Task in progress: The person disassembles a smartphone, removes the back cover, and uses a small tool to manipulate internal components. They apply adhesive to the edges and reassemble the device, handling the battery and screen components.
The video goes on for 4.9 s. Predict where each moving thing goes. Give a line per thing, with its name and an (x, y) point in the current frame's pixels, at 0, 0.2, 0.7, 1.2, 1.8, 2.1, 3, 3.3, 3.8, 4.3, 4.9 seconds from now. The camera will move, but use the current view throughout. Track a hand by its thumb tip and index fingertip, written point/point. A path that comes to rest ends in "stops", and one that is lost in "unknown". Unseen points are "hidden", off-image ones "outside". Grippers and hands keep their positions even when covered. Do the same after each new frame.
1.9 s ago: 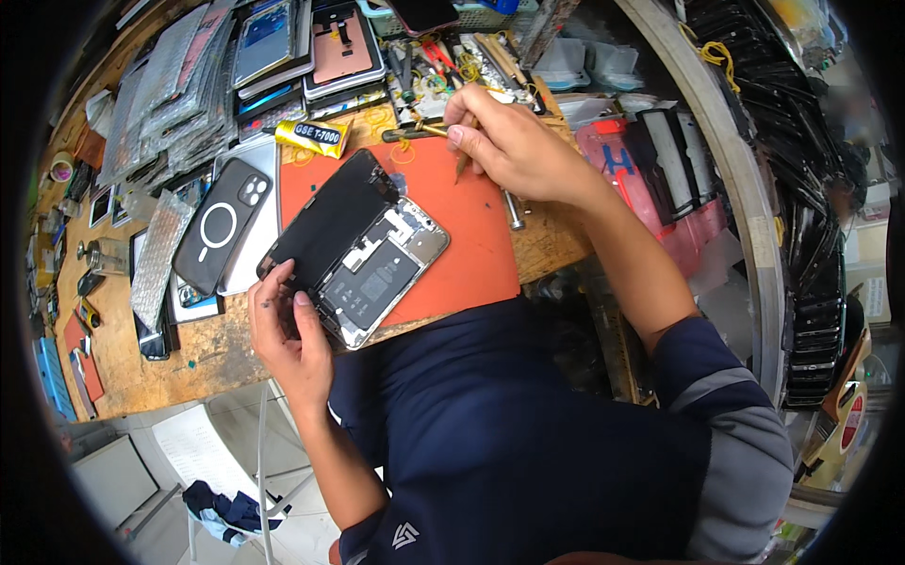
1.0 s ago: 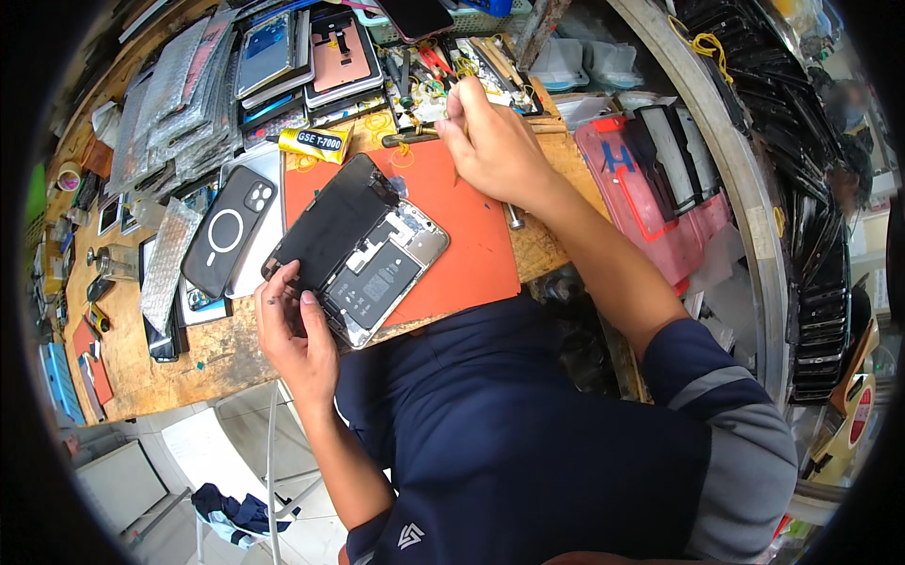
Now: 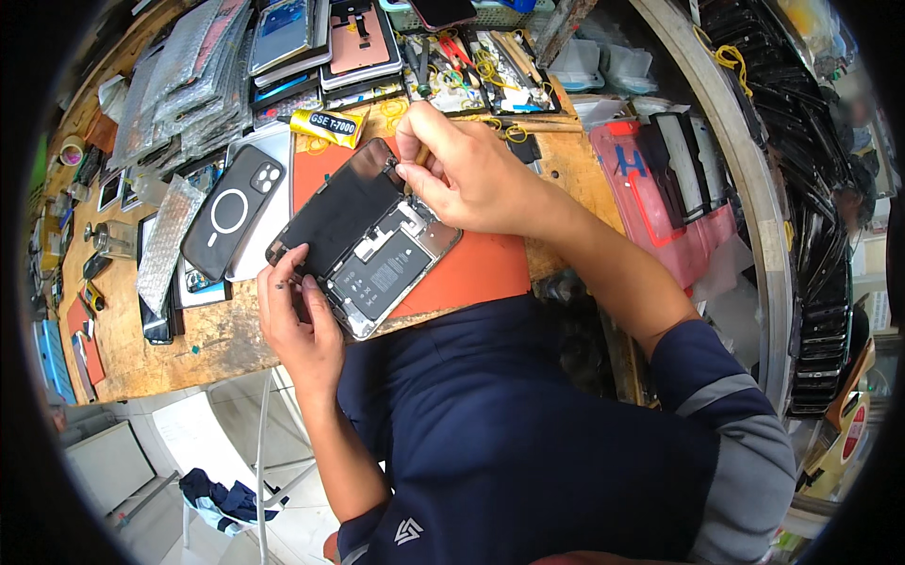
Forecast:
black phone screen assembly: (337, 212) (337, 212) (338, 213) (336, 219) (345, 198) (350, 199) (353, 199) (353, 197) (345, 202) (350, 201) (353, 204)
small brass screwdriver: (420, 160) (417, 161) (413, 163) (408, 168) (402, 175) (410, 176) (413, 175) (415, 176) hidden hidden (411, 187)
left hand: (305, 281)/(301, 249) (307, 281)/(304, 249) (306, 282)/(304, 250) (304, 283)/(302, 254) (354, 234)/(349, 222) (371, 235)/(371, 223) (371, 229)/(361, 236) (374, 235)/(363, 234) (374, 235)/(368, 234) (377, 233)/(370, 234) (382, 237)/(379, 233)
right hand: (411, 169)/(412, 151) (409, 173)/(408, 152) (407, 172)/(405, 154) (393, 171)/(395, 147) (412, 185)/(396, 159) (419, 182)/(407, 150) (407, 182)/(405, 161) (406, 182)/(404, 161) (384, 192)/(396, 164) (399, 183)/(400, 160) (412, 189)/(403, 171)

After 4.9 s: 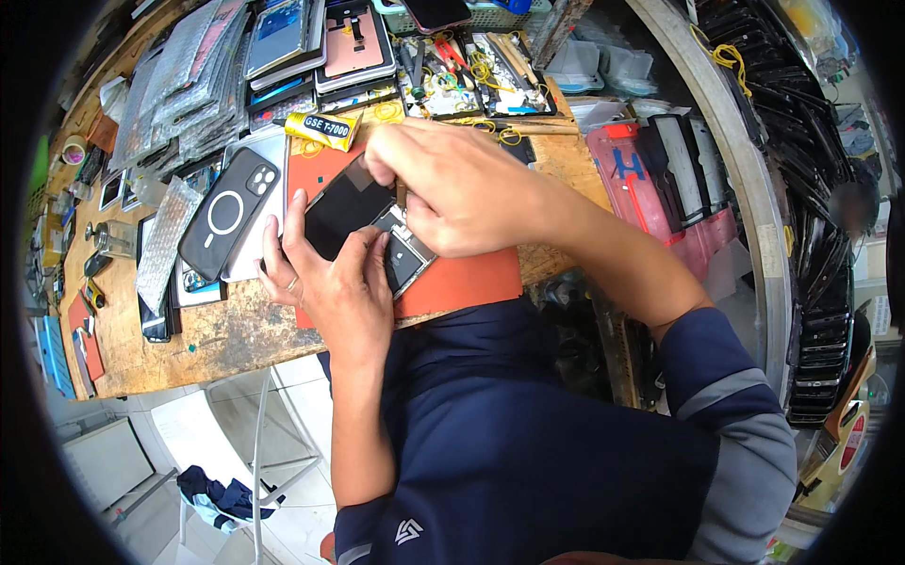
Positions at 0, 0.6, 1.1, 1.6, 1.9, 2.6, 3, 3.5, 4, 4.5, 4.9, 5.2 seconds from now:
small brass screwdriver: (402, 191) (418, 192) hidden hidden hidden hidden hidden hidden (406, 217) hidden hidden hidden
left hand: (375, 239)/(372, 235) (373, 239)/(373, 238) (374, 242)/(370, 241) (373, 240)/(372, 234) (375, 240)/(374, 237) (375, 242)/(372, 242) (372, 242)/(371, 243) (364, 240)/(362, 235) (366, 258)/(365, 249) (349, 257)/(348, 251) (349, 252)/(342, 252) (355, 254)/(350, 253)
right hand: (403, 192)/(393, 174) (385, 200)/(397, 180) (384, 199)/(391, 185) (398, 222)/(382, 209) (404, 202)/(382, 187) (403, 210)/(402, 194) (405, 214)/(400, 195) (399, 229)/(392, 214) (417, 219)/(400, 199) (383, 207)/(376, 187) (382, 214)/(375, 195) (373, 210)/(373, 196)

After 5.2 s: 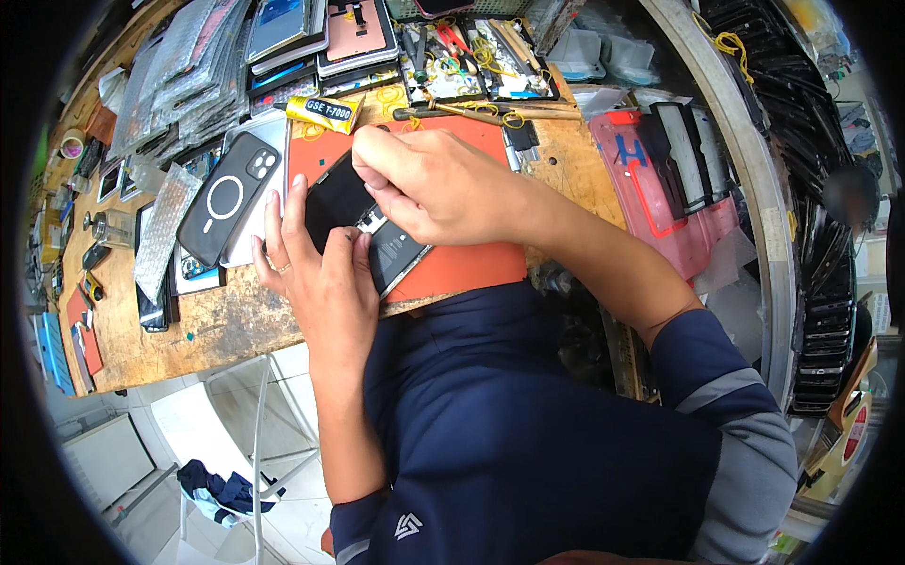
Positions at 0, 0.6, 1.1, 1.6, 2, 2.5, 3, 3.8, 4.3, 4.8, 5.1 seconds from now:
black phone screen assembly: (335, 198) (322, 204) (337, 200) (328, 203) (328, 202) (324, 204) (326, 208) (321, 203) (312, 212) (313, 211) (321, 203)
small brass screwdriver: hidden hidden (385, 191) (380, 188) hidden hidden hidden hidden hidden hidden (361, 206)
right hand: (374, 191)/(374, 176) (377, 191)/(373, 181) (396, 194)/(376, 173) (368, 194)/(366, 178) (363, 187)/(363, 172) (362, 189)/(359, 176) (373, 197)/(356, 188) (358, 199)/(355, 180) (337, 206)/(348, 185) (364, 213)/(344, 200) (371, 207)/(358, 189)

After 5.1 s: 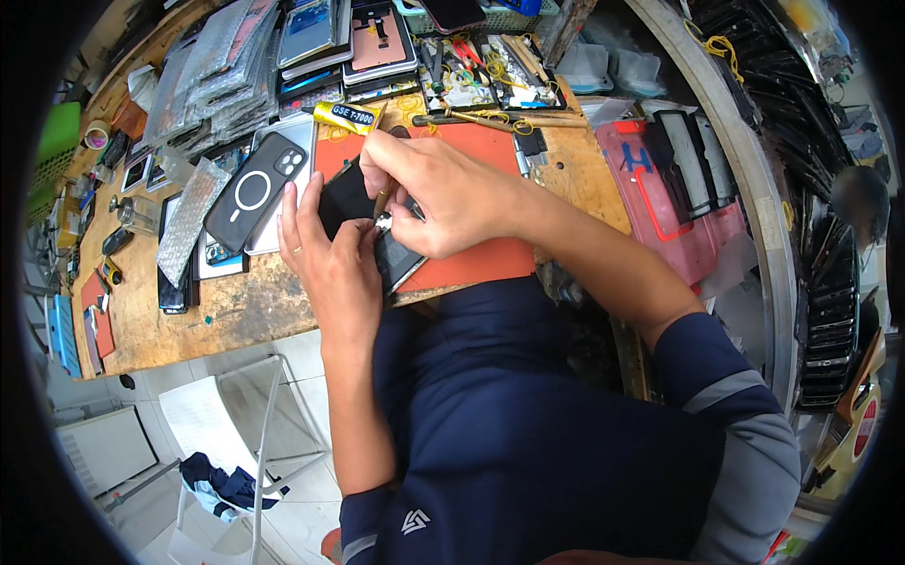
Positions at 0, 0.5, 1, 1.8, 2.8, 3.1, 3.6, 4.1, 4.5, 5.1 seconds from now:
small brass screwdriver: (383, 199) (392, 193) (392, 196) (392, 201) (406, 183) (409, 178) (469, 189) (470, 197) (462, 202) (462, 204)
left hand: (366, 231)/(363, 225) (363, 230)/(362, 223) (366, 236)/(367, 229) (374, 238)/(371, 232) (374, 244)/(372, 240) (373, 242)/(374, 235) (280, 218)/(279, 216) (270, 233)/(264, 222) (376, 242)/(376, 244) (247, 209)/(238, 212)
right hand: (392, 201)/(381, 182) (383, 196)/(383, 181) (388, 199)/(388, 186) (398, 207)/(389, 184) (395, 182)/(385, 168) (400, 154)/(387, 143) (402, 138)/(398, 159) (403, 138)/(413, 166) (393, 139)/(395, 162) (396, 140)/(403, 165)

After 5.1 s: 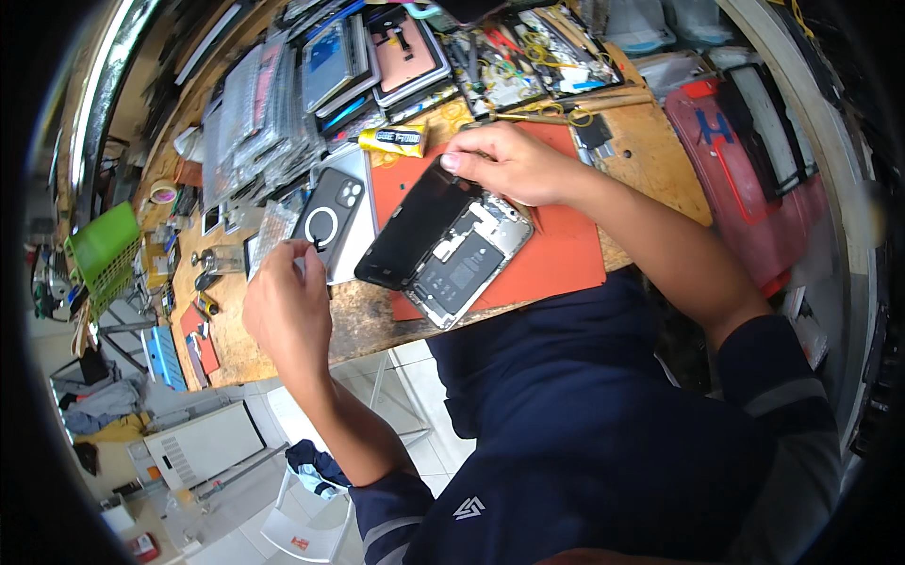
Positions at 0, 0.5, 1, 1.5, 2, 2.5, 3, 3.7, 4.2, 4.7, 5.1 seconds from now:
small brass screwdriver: (525, 212) (522, 209) (522, 209) (523, 209) (524, 209) (517, 200) (503, 205) (484, 211) (515, 252) (531, 178) (572, 236)
left hand: (315, 253)/(309, 256) (385, 245)/(378, 240) (477, 236)/(458, 233) (483, 238)/(466, 238) (325, 256)/(319, 257) (344, 267)/(352, 248) (391, 270)/(361, 243) (398, 266)/(371, 236) (376, 274)/(365, 241) (383, 273)/(365, 242) (378, 275)/(349, 243)
right hand: (442, 160)/(459, 180) (438, 156)/(472, 180) (434, 166)/(450, 181) (446, 177)/(447, 183) (454, 170)/(459, 180) (451, 167)/(447, 174) (462, 209)/(454, 202) (487, 226)/(479, 213) (475, 279)/(470, 230) (513, 191)/(521, 189) (506, 190)/(514, 194)

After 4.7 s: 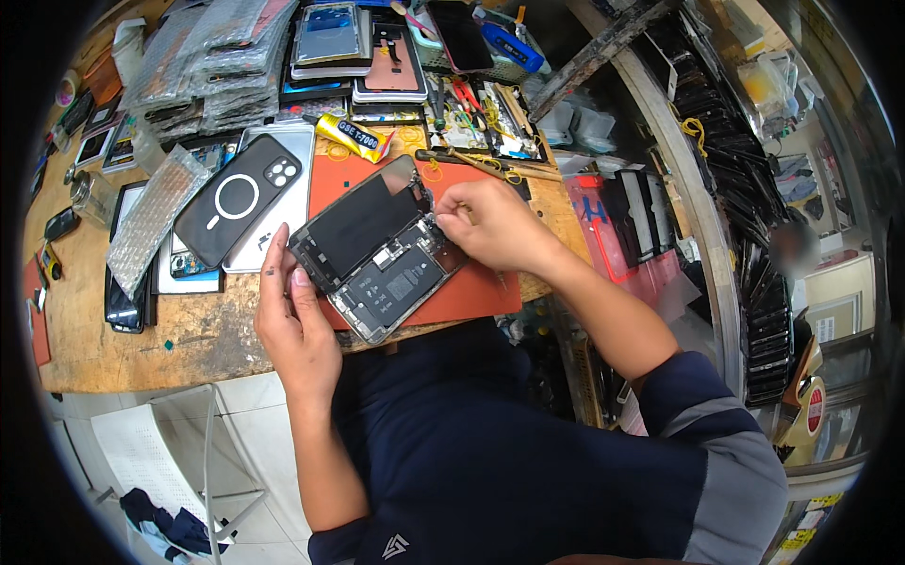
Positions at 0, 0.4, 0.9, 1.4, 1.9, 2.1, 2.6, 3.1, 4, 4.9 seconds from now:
black phone screen assembly: (361, 222) (359, 224) (355, 223) (351, 221) (247, 196) hidden (368, 28) (431, 118) (444, 132) (440, 131)
small brass screwdriver: (465, 215) (491, 272) (503, 233) (514, 194) (490, 185) (479, 181) (449, 170) (463, 138) (485, 154) (483, 157)
left hand: (296, 272)/(284, 230) (289, 274)/(265, 226) (291, 267)/(233, 228) (294, 266)/(278, 241) (197, 264)/(170, 239) (55, 337)/(49, 326) (315, 64)/(299, 40) (414, 144)/(400, 75) (416, 157)/(435, 126) (410, 158)/(438, 111)
right hand: (447, 222)/(449, 224) (438, 220)/(441, 226) (429, 229)/(436, 225) (479, 186)/(485, 195) (430, 284)/(416, 263) (423, 286)/(415, 276) (407, 82)/(384, 115) (432, 128)/(415, 133) (444, 144)/(450, 159) (438, 142)/(443, 149)

